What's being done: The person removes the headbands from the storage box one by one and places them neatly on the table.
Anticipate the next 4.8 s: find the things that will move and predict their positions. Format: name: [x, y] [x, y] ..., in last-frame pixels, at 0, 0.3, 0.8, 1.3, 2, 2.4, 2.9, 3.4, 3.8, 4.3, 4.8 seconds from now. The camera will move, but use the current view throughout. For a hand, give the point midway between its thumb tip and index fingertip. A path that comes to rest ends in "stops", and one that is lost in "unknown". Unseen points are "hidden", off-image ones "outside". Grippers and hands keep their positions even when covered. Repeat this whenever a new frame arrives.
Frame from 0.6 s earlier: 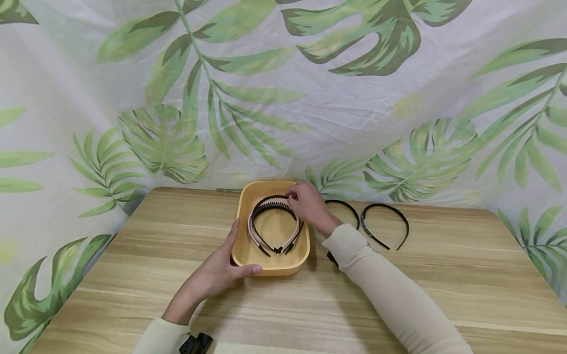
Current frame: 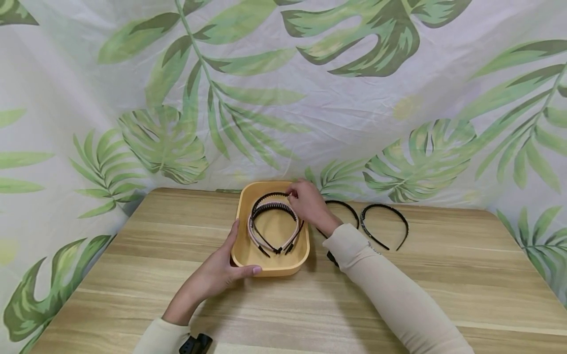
thin black headband: [277, 219] [277, 219] [281, 219] [297, 218] [348, 222] [381, 228] [413, 231] [429, 232] [436, 232] stops
right hand: [277, 195] [276, 194] [279, 195] [293, 192] [340, 195] [370, 201] [402, 205] [422, 209] [430, 211] stops

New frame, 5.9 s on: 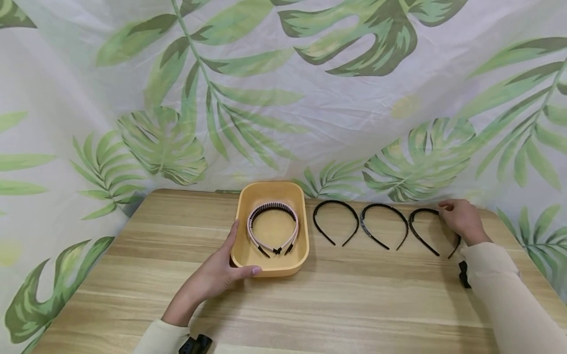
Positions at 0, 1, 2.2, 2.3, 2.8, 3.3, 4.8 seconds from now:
right hand: [427, 207] [371, 210] [303, 211] [300, 210] [288, 209] [280, 204] [273, 203]

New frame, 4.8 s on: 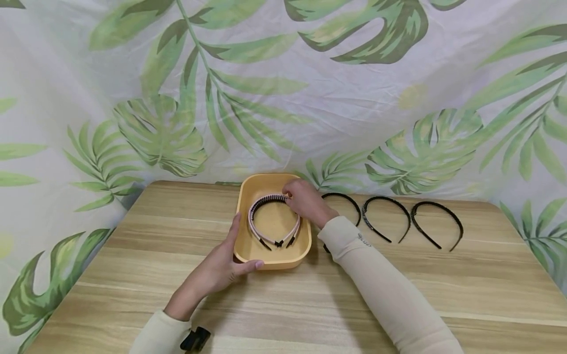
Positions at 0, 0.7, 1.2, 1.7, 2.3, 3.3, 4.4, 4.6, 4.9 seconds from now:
pink toothed headband: [274, 218] [274, 219] [275, 217] [275, 217] [275, 214] [314, 221] [347, 257] [346, 262] [344, 268]
right hand: [274, 196] [276, 198] [272, 193] [271, 192] [274, 189] [312, 194] [344, 228] [344, 233] [342, 238]

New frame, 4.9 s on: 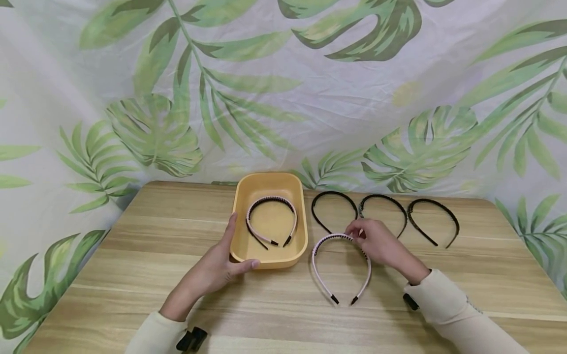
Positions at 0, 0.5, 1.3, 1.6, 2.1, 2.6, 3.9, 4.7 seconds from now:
right hand: [339, 237] [337, 241] [337, 242] [336, 242] [331, 234] [312, 222] [267, 200] [264, 196]

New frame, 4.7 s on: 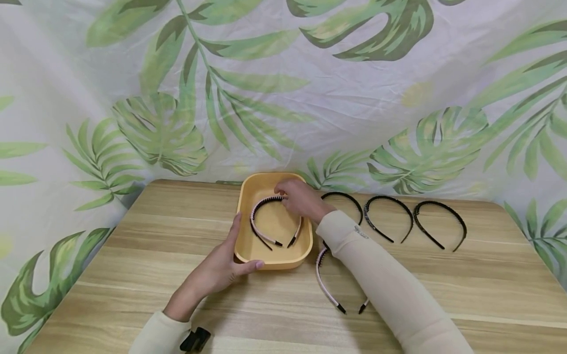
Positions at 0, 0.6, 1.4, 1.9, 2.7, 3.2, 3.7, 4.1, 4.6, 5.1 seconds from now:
pink toothed headband: [276, 219] [276, 219] [277, 220] [276, 219] [276, 215] [275, 217] [276, 216] [281, 218] [294, 217] [311, 224]
right hand: [268, 196] [269, 196] [271, 197] [269, 194] [268, 190] [269, 191] [273, 190] [277, 192] [290, 190] [306, 197]

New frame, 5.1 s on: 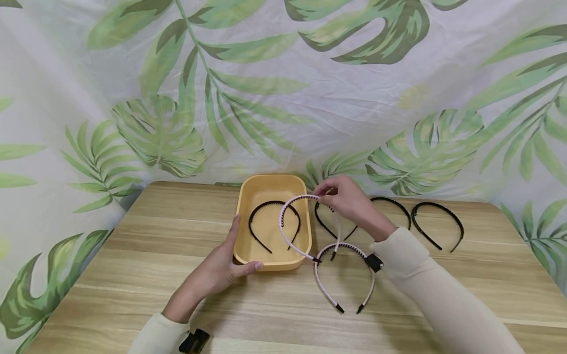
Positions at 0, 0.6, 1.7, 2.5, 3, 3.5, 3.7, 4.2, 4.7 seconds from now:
pink toothed headband: [310, 225] [356, 243] [402, 274] [404, 276] stops
right hand: [305, 199] [348, 215] [398, 246] [399, 250] [399, 250] [398, 251] [399, 249] [394, 242] [378, 234]

